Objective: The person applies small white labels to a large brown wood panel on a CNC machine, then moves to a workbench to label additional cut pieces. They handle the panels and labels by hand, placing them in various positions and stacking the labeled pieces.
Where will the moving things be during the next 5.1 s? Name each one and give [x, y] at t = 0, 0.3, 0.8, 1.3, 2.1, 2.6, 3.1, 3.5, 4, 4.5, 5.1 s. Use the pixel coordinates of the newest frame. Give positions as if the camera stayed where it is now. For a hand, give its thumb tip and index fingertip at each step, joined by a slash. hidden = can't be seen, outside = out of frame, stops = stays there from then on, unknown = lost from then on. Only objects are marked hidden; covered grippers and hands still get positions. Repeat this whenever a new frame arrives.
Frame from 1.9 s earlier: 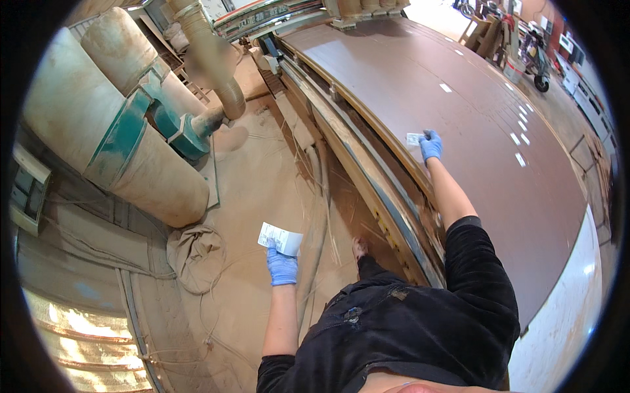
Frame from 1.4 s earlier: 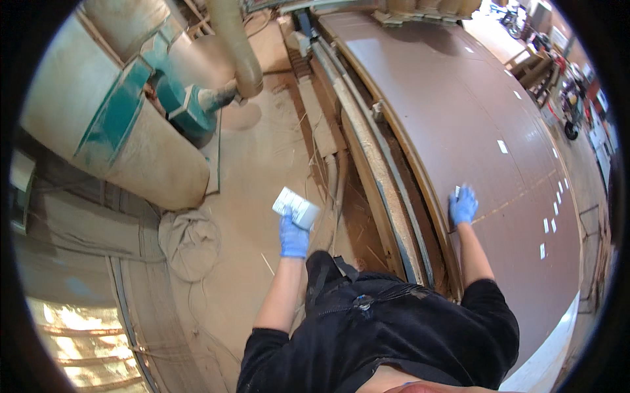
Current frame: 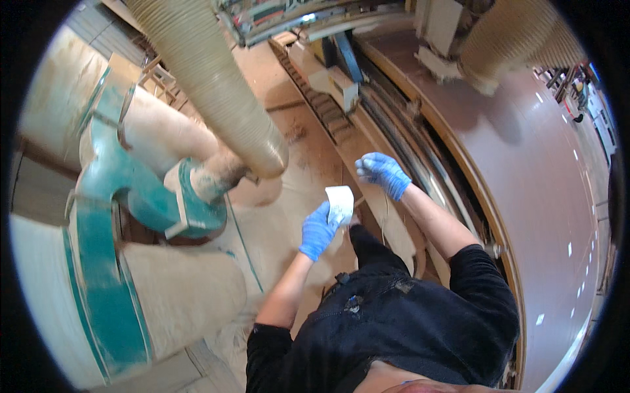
white label backing sheet: [340, 203] [328, 122] [341, 89] [304, 120] [281, 151] [289, 110] [307, 107] [315, 125] [333, 126] [328, 123] [321, 140]
small white label: hidden hidden [341, 59] [348, 66] [388, 48] stops
small white label: hidden hidden hidden hidden hidden hidden hidden hidden hidden [343, 107] [369, 121]
left hand: [340, 214]/[336, 206] [332, 128]/[327, 121] [343, 91]/[340, 87] [305, 123]/[304, 120] [283, 156]/[281, 152] [290, 112]/[290, 111] [305, 100]/[311, 103] [314, 112]/[321, 119] [335, 113]/[343, 119] [320, 111]/[328, 115] [311, 129]/[318, 133]
right hand: [367, 159]/[363, 157] [358, 72]/[354, 70] [348, 81]/[345, 78] [357, 71]/[356, 71] [382, 52]/[392, 49] [328, 73]/[332, 70] [318, 110]/[319, 100] [321, 123]/[322, 114] [338, 124]/[339, 115] [353, 123]/[355, 118] [378, 127]/[380, 126]

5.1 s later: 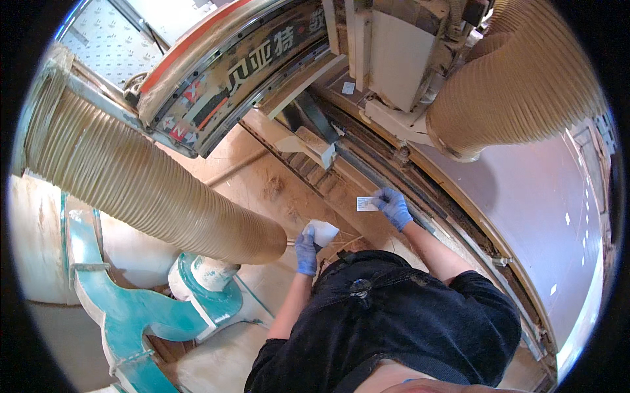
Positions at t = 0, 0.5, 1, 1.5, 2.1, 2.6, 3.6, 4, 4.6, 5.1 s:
white label backing sheet: [322, 233] [325, 235] [339, 252] [339, 294] [335, 296] [372, 301] [434, 392] [460, 390] [512, 374] hidden
small white label: [366, 203] [382, 188] [403, 163] [426, 134] [435, 155] [435, 155] [435, 155] [435, 155] [435, 155] hidden
large brown wood panel: [571, 300] [571, 300] [571, 300] [571, 300] [571, 300] [571, 300] [571, 300] [571, 300] [571, 300] [546, 326]
left hand: [308, 227]/[314, 224] [313, 230]/[318, 227] [327, 248]/[330, 244] [330, 293]/[332, 287] [324, 288]/[328, 283] [373, 297]/[374, 296] outside/[431, 389] [475, 381]/[481, 375] [526, 329]/[533, 319] [530, 317]/[527, 310]
right hand: [374, 200]/[375, 197] [389, 187]/[389, 182] [409, 161]/[410, 158] [429, 133]/[430, 130] [411, 169]/[421, 161] [393, 318]/[398, 307] outside/[440, 392] [464, 390]/[464, 389] [514, 374]/[514, 372] [535, 359]/[535, 362]

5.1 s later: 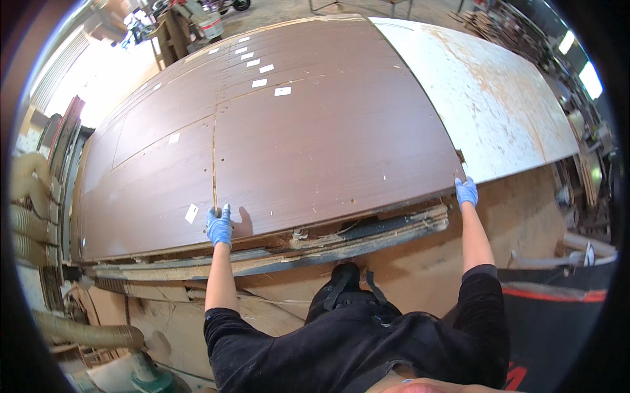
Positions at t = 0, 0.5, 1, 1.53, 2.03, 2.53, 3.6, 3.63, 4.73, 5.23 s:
large brown wood panel: [330, 152] [370, 164] [486, 155] [535, 138] [547, 133] [556, 124] [556, 111] [557, 112] [559, 108] [558, 102]
left hand: [230, 207]/[219, 209] [258, 234]/[256, 235] [443, 219]/[436, 210] [507, 171]/[508, 151] [537, 166]/[539, 157] [556, 154]/[556, 147] [559, 134]/[557, 130] [559, 136]/[557, 132] [563, 136]/[562, 136] [558, 115]/[554, 118]
right hand: [457, 181]/[468, 179] [487, 199]/[491, 198] [500, 243]/[503, 240] [517, 248]/[516, 248] [529, 247]/[527, 249] [547, 239]/[546, 242] [586, 185]/[586, 184] [586, 185]/[586, 184] [578, 156]/[576, 155] [569, 131]/[567, 130]

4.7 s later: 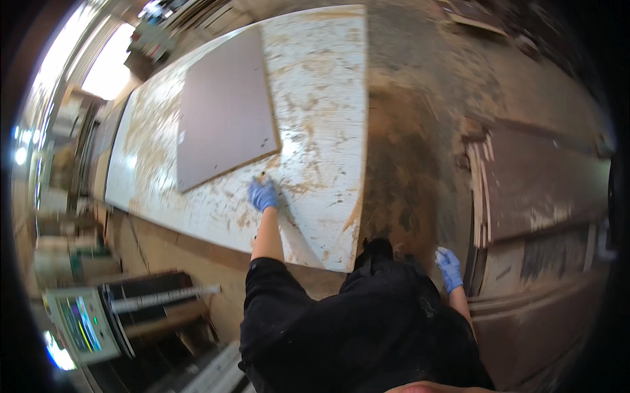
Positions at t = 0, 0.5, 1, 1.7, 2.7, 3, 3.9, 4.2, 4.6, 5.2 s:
large brown wood panel: [224, 108] [228, 92] [259, 45] [258, 67] [299, 8] [290, 1] outside outside outside outside
left hand: [269, 176]/[254, 177] [280, 116]/[278, 125] [323, 29]/[312, 30] [247, 124]/[239, 142] [349, 48]/[355, 61] [329, 23]/[331, 32] outside outside outside [220, 1]/[220, 5]
right hand: [437, 256]/[438, 249] [444, 162]/[441, 158] [438, 63]/[435, 62] [399, 19]/[398, 21] outside outside outside outside outside outside

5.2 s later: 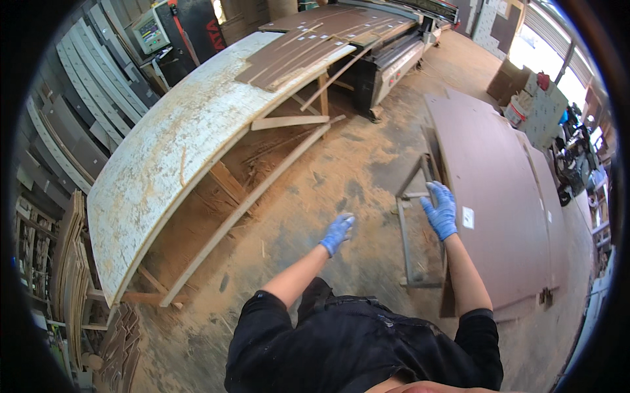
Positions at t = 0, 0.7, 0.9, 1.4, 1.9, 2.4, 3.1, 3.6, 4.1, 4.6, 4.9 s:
narrow brown wood strip: [293, 62] [293, 62] [293, 62] [262, 66] [252, 63] [258, 58] [266, 45] [244, 45] [244, 45] [244, 45] [251, 62]
narrow brown wood strip: hidden [256, 56] [256, 56] [256, 56] [256, 56] [256, 56] [256, 56] [230, 78] [229, 93] [220, 88] [237, 93]
narrow brown wood strip: hidden [248, 52] [248, 52] [248, 52] [248, 52] [248, 52] [248, 52] [248, 52] [224, 80] [225, 66] [223, 81]
left hand: [352, 218]/[352, 214] [245, 127]/[241, 127] [240, 114]/[234, 115] [256, 92]/[249, 82] [250, 100]/[243, 94] [245, 110]/[239, 103] [273, 87]/[267, 80] [243, 79]/[233, 74] [214, 92]/[211, 99] [210, 105]/[208, 105] [218, 107]/[211, 101]
right hand: [423, 199]/[430, 185] [285, 118]/[291, 115] [278, 106]/[288, 102] [273, 98]/[285, 92] [275, 102]/[286, 96] [329, 149]/[343, 149] [292, 127]/[301, 129] [275, 90]/[284, 83] [225, 91]/[230, 93] [245, 85]/[252, 81] [280, 80]/[298, 79]

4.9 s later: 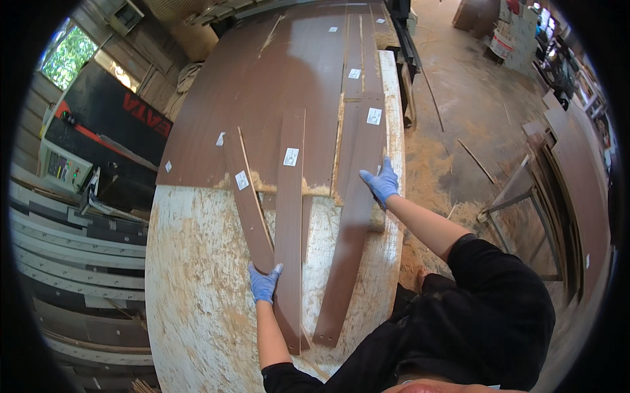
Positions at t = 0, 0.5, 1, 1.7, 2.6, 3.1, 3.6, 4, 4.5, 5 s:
narrow brown wood strip: [356, 206] [375, 224] [391, 219] [419, 255] [425, 119] [443, 122] [441, 134] [451, 152] [444, 214] [476, 262]
narrow brown wood strip: [288, 226] [320, 245] [366, 168] [370, 246] [378, 124] [380, 154] [392, 169] [394, 189] [396, 234] [431, 257]
narrow brown wood strip: [254, 226] [299, 231] [352, 193] [357, 254] [364, 125] [366, 142] [382, 152] [384, 173] [382, 222] [423, 243]
left hand: [278, 268]/[252, 261] [304, 291]/[293, 279] [345, 241]/[321, 227] [354, 295]/[339, 283] [361, 159]/[331, 161] [355, 193]/[332, 206] [371, 222]/[359, 225] [370, 242]/[364, 247] [373, 291]/[360, 284] [401, 307]/[386, 296]
right hand: [364, 175]/[387, 158] [358, 198]/[376, 179] [374, 201]/[382, 195] [383, 264]/[381, 258] [381, 148]/[385, 148] [397, 174]/[393, 181] [403, 192]/[401, 192] [403, 212]/[401, 211] [409, 256]/[404, 250] [438, 269]/[423, 272]

